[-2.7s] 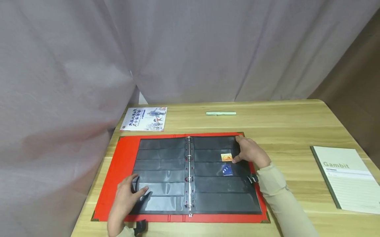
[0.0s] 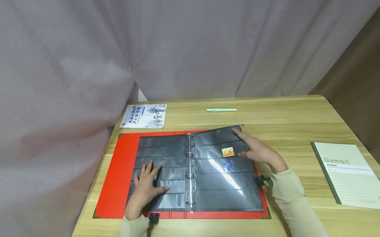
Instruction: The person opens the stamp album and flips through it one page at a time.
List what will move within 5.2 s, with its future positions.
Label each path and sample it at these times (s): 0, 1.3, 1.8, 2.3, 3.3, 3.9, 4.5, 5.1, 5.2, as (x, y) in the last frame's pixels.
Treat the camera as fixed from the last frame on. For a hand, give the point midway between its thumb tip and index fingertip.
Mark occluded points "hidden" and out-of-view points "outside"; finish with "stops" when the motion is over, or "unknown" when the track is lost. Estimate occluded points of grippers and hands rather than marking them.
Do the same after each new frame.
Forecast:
black album page with orange and dark blue stamps: (226, 169) (222, 164) (218, 161) (213, 160) (198, 158) (188, 162) (183, 158) (176, 160) (175, 160)
right hand: (242, 141) (246, 139) (240, 131) (229, 130) (205, 128) (189, 131) (195, 132) (217, 134) (220, 133)

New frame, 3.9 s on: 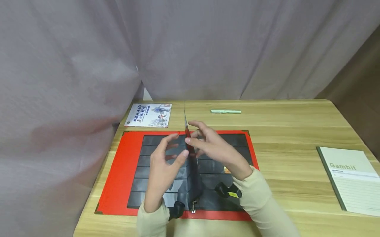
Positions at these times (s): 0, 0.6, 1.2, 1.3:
black album page with orange and dark blue stamps: (192, 161) (187, 157) (180, 158) (179, 158)
left hand: (189, 142) (189, 146) (178, 152) (175, 154)
right hand: (193, 131) (199, 131) (222, 134) (225, 134)

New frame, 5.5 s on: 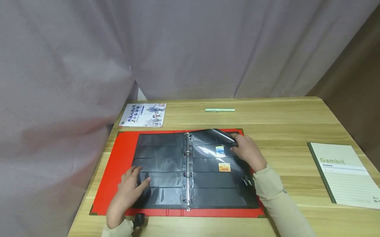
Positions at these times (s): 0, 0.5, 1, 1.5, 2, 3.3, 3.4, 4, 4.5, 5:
black album page with light blue and orange stamps: (222, 169) (223, 169) (222, 167) (221, 164) (219, 161) (210, 160) (209, 159) (200, 158) (190, 160) (180, 159)
left hand: (154, 173) (166, 171) (172, 174) (171, 174) (171, 176) (171, 176) (171, 176) (172, 157) (181, 150) (187, 149)
right hand: (237, 142) (240, 138) (248, 140) (248, 146) (247, 144) (231, 136) (229, 136) (212, 134) (195, 136) (183, 137)

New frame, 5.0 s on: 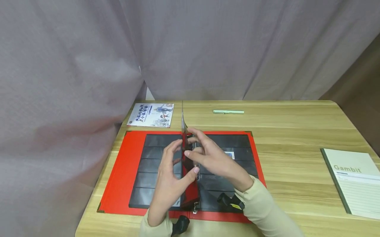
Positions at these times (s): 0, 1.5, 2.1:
black album page with light blue and orange stamps: (188, 161) (177, 162) (171, 162)
left hand: (196, 152) (171, 163) (148, 165)
right hand: (192, 139) (235, 134) (238, 138)

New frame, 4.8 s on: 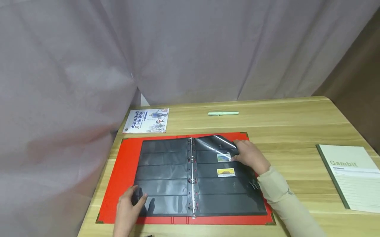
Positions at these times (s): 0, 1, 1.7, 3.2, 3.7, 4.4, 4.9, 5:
black album page with blue-green and yellow stamps: (227, 175) (227, 174) (227, 173) (219, 165) (212, 163) (199, 164) (190, 163) (190, 163)
left hand: (149, 189) (162, 190) (161, 190) (167, 177) (179, 160) (196, 146) (199, 149) (199, 150)
right hand: (238, 150) (249, 144) (259, 150) (241, 139) (227, 134) (202, 132) (190, 135) (189, 136)

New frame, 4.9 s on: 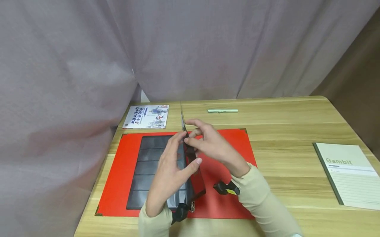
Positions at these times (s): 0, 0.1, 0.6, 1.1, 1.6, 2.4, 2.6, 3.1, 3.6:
black album page with blue-green and yellow stamps: (191, 158) (190, 158) (184, 158) (178, 156) (178, 157) (168, 160) (164, 161) (160, 164) (160, 168)
left hand: (200, 144) (199, 145) (191, 147) (186, 154) (179, 159) (154, 165) (144, 167) (138, 171) (136, 171)
right hand: (191, 131) (189, 132) (196, 134) (215, 142) (229, 143) (232, 147) stops

